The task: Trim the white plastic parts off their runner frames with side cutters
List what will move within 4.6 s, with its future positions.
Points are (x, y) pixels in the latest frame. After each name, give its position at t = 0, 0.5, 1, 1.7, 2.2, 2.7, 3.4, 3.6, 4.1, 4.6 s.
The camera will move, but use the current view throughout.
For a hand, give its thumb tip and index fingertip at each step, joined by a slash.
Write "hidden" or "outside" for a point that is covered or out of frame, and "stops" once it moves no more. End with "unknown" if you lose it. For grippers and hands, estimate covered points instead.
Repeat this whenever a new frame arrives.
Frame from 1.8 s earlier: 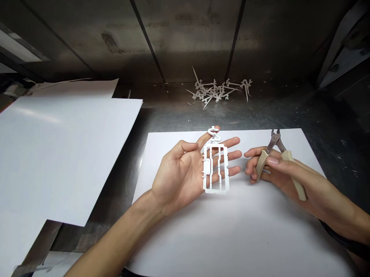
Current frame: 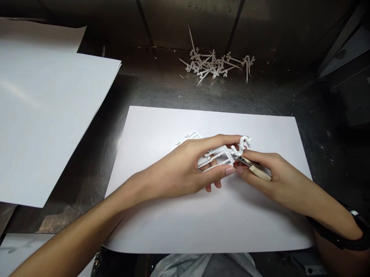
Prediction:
side cutters with beige handles: (250, 165) (249, 171) (248, 169) (248, 171) (249, 169) (247, 163) (244, 177) (253, 152) (240, 160) (207, 122)
single white plastic frame part: (215, 158) (216, 159) (215, 158) (214, 159) (214, 157) (208, 158) (194, 144) (191, 141) (193, 141) (190, 147)
curved white plastic runner: (242, 145) (243, 148) (241, 147) (240, 151) (242, 148) (231, 156) (220, 164) (216, 155) (205, 133) (194, 110)
left hand: (238, 170)/(249, 141) (236, 173)/(249, 146) (238, 171)/(247, 144) (239, 172)/(250, 148) (240, 171)/(246, 146) (229, 162)/(236, 145) (198, 145)/(204, 125) (186, 149)/(191, 127) (184, 150)/(191, 128) (175, 159)/(181, 142)
right hand: (236, 167)/(236, 174) (230, 176)/(234, 189) (231, 172)/(236, 184) (229, 171)/(252, 189) (235, 168)/(255, 184) (234, 164)/(241, 177) (235, 182)/(240, 195) (245, 155)/(234, 144) (231, 164)/(228, 170) (208, 131)/(197, 122)

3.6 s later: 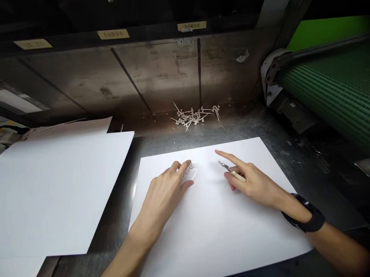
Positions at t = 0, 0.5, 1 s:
side cutters with beige handles: (232, 172) (226, 181) (196, 159)
curved white plastic runner: (208, 181) (197, 167) (186, 153)
left hand: (187, 181)/(188, 164) (186, 183)/(188, 164) (180, 192)/(183, 177)
right hand: (227, 176)/(219, 169) (220, 185)/(220, 191) (198, 165)/(190, 160)

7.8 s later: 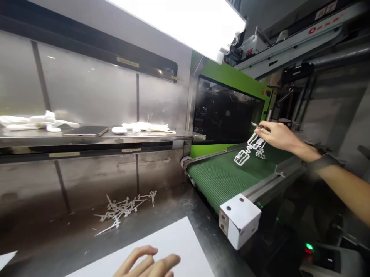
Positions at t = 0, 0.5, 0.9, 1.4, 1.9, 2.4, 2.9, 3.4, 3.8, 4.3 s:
side cutters with beige handles: (261, 127) (214, 120) (135, 186) (158, 208) (165, 224) (145, 270) (157, 239) (138, 264) (145, 266) (157, 253)
white twin-frame plastic molding: (250, 148) (200, 161) (120, 243) (130, 252) (120, 234) (101, 238) (81, 249) (86, 253) (92, 254) (116, 262)
white twin-frame plastic molding: (259, 148) (204, 172) (113, 258) outside outside outside (155, 242) (149, 246) stops
right hand: (255, 131)/(260, 133) (207, 128)/(221, 133) (120, 196)/(126, 207) (142, 215)/(158, 217) (153, 226)/(162, 232) outside/(146, 274) (160, 244)/(154, 244) (131, 261)/outside outside (146, 257)/(146, 266)

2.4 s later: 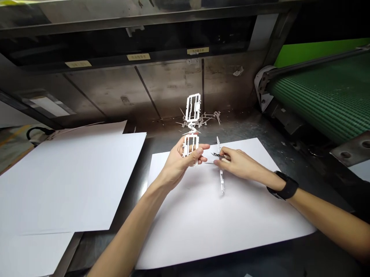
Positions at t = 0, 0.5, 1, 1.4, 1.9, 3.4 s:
side cutters with beige handles: (223, 157) (228, 142) (225, 152) (230, 154) (242, 149) (224, 157)
white twin-frame plastic molding: (192, 127) (181, 130) (185, 134) (188, 137) (207, 146) (182, 139)
white twin-frame plastic molding: (221, 165) (226, 143) (222, 144) stops
left hand: (206, 149)/(197, 139) (173, 136)/(194, 137) (182, 143)/(198, 138) (184, 145)/(201, 141) (197, 152)/(215, 156) (185, 144)/(191, 141)
right hand: (217, 159)/(224, 159) (231, 146)/(226, 144) (220, 148)/(219, 161) (222, 160)/(218, 163) (231, 149)/(231, 155) (214, 160)/(222, 170)

